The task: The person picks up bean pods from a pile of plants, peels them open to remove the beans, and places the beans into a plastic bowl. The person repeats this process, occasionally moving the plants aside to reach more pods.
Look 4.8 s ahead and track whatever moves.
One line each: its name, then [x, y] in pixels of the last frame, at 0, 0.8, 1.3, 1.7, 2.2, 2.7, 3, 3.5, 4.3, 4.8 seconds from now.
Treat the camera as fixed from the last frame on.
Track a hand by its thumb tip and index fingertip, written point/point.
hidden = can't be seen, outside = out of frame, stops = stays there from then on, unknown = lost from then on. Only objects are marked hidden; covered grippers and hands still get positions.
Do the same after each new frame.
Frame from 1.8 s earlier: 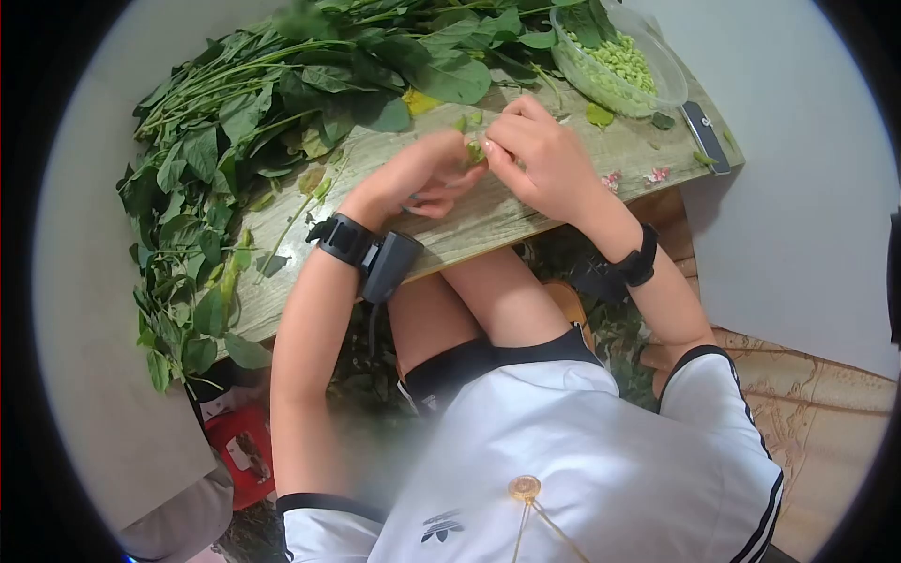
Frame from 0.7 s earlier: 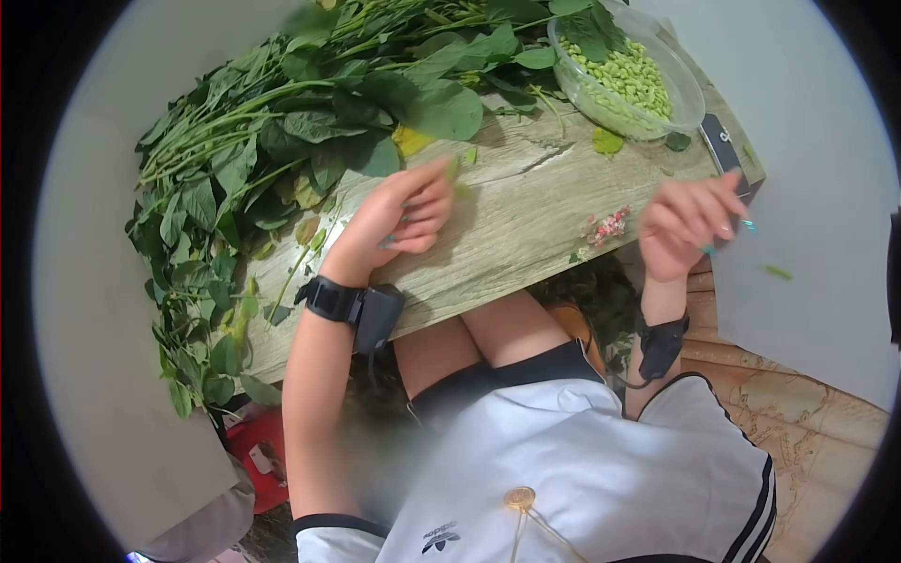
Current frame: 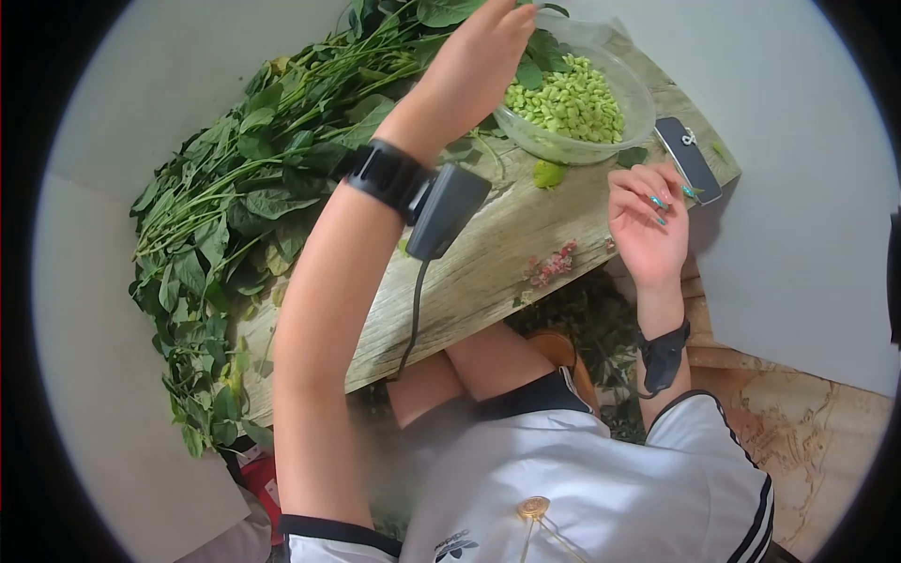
plump green bean pod: hidden [386, 230] [365, 221] [370, 234] [363, 234] [364, 229] [353, 232] [360, 238] stops
left hand: [509, 6]/[549, 15] [273, 200]/[328, 192] [315, 211]/[350, 250] [351, 230]/[360, 273] [343, 236]/[366, 275] [337, 225]/[349, 259] [339, 230]/[354, 258] [350, 243]/[371, 251] [346, 242]/[370, 247] [344, 242]/[364, 258]
right hand: [673, 167]/[683, 186] [395, 238]/[389, 213] [377, 215]/[373, 211] [373, 234]/[373, 225] [373, 224]/[371, 218] [376, 244]/[368, 218] [367, 244]/[364, 222] [380, 246]/[370, 224] stops

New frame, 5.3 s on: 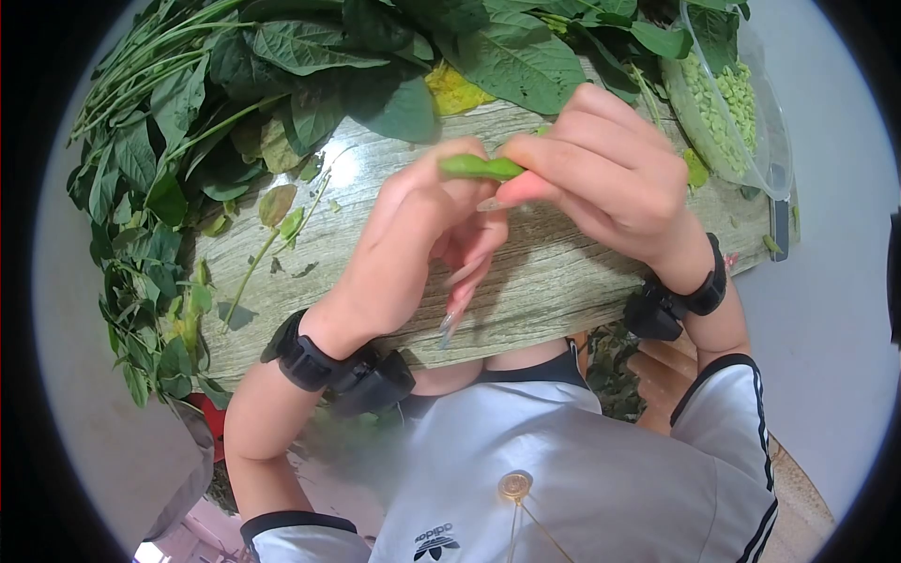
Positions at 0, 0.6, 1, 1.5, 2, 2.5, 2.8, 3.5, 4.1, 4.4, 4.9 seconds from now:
plump green bean pod: [481, 167] [479, 162] [466, 160] [464, 165] [470, 148] [473, 152] [473, 156] [469, 155] [490, 160] [487, 161] [490, 205]
left hand: [468, 174]/[490, 196] [463, 160]/[506, 188] [454, 160]/[494, 184] [445, 161]/[472, 191] [458, 159]/[481, 182] [455, 163]/[476, 179] [463, 165]/[466, 175] [457, 167]/[470, 177] [479, 174]/[492, 145] [490, 176]/[494, 158] [499, 215]/[489, 199]
right hand: [510, 195]/[518, 154] [507, 187]/[516, 151] [498, 183]/[508, 157] [488, 187]/[508, 166] [494, 174]/[508, 143] [496, 182]/[516, 146] [497, 183]/[519, 145] [491, 177]/[504, 156] [500, 121]/[472, 147] [498, 142]/[506, 140] [493, 192]/[522, 183]

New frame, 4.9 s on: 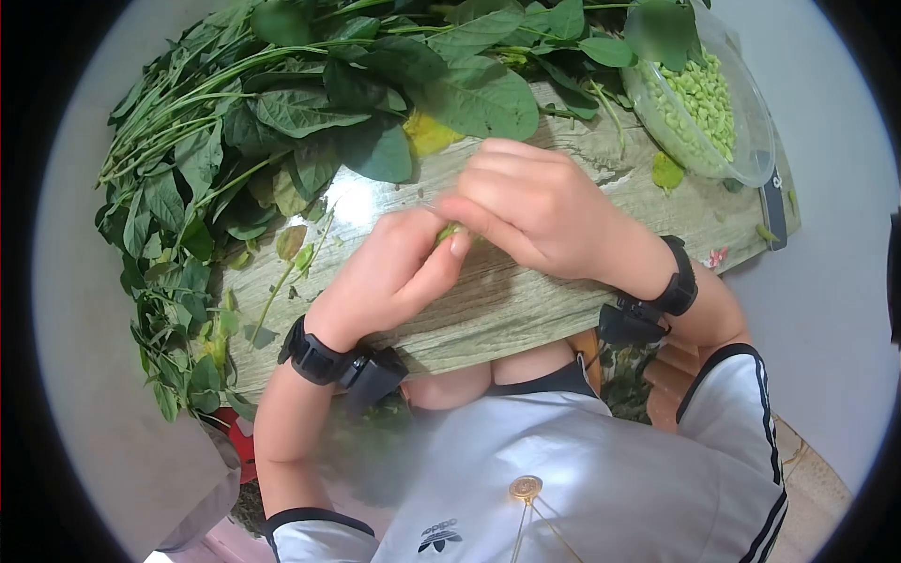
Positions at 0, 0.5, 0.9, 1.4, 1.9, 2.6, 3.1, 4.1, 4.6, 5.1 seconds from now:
plump green bean pod: [452, 231] [463, 215] [463, 225] [475, 214] [488, 166] hidden hidden hidden hidden hidden
left hand: [461, 239]/[458, 226] [451, 213]/[456, 250] [450, 215]/[473, 256] [456, 212]/[480, 245] [426, 180]/[479, 208] [576, 254]/[584, 210] [329, 115]/[334, 29] [286, 103]/[285, 25] [320, 102]/[309, 26] [341, 105]/[322, 26]
right hand: [447, 221]/[475, 210] [460, 203]/[478, 191] [459, 201]/[488, 192] [466, 192]/[486, 185] [500, 150]/[503, 152] [587, 165]/[526, 155] [832, 111]/[801, 61] [827, 355]/[856, 312] unknown

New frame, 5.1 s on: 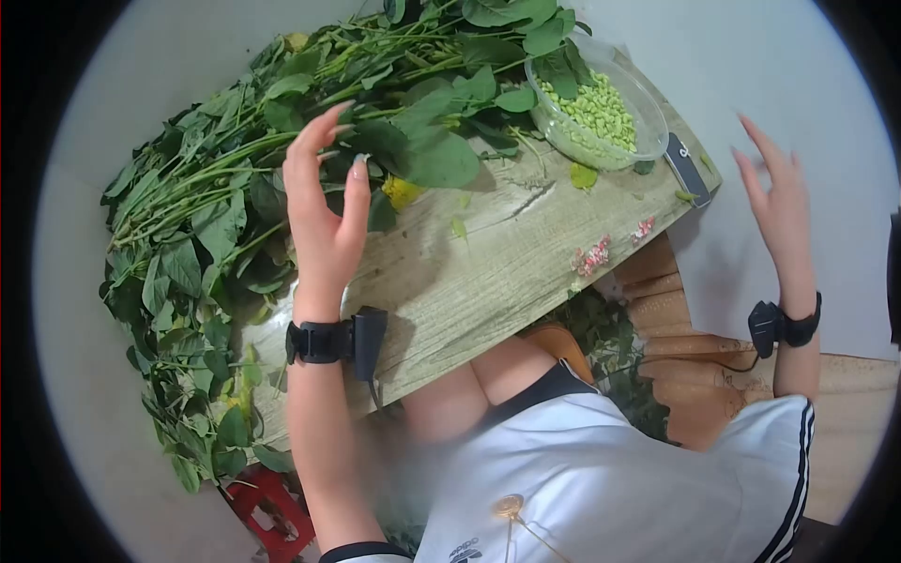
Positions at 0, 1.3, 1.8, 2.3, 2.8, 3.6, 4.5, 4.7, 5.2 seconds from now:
short green bean pod: hidden outside [446, 145] [422, 166] [422, 175] [414, 187] [431, 162] [436, 173] [432, 162]
left hand: [358, 164]/[341, 113] [444, 107]/[410, 68] [427, 124]/[445, 149] [402, 166]/[423, 191] [408, 177]/[425, 194] [406, 195]/[426, 191] [411, 166]/[425, 197] [421, 178]/[431, 203] [421, 171]/[436, 208]
right hand: [738, 162]/[736, 133] outside [449, 118]/[419, 90] [438, 170]/[421, 159] [449, 185]/[429, 162] [442, 193]/[428, 179] [433, 167]/[445, 192] [438, 153]/[455, 191] [440, 139]/[448, 174]

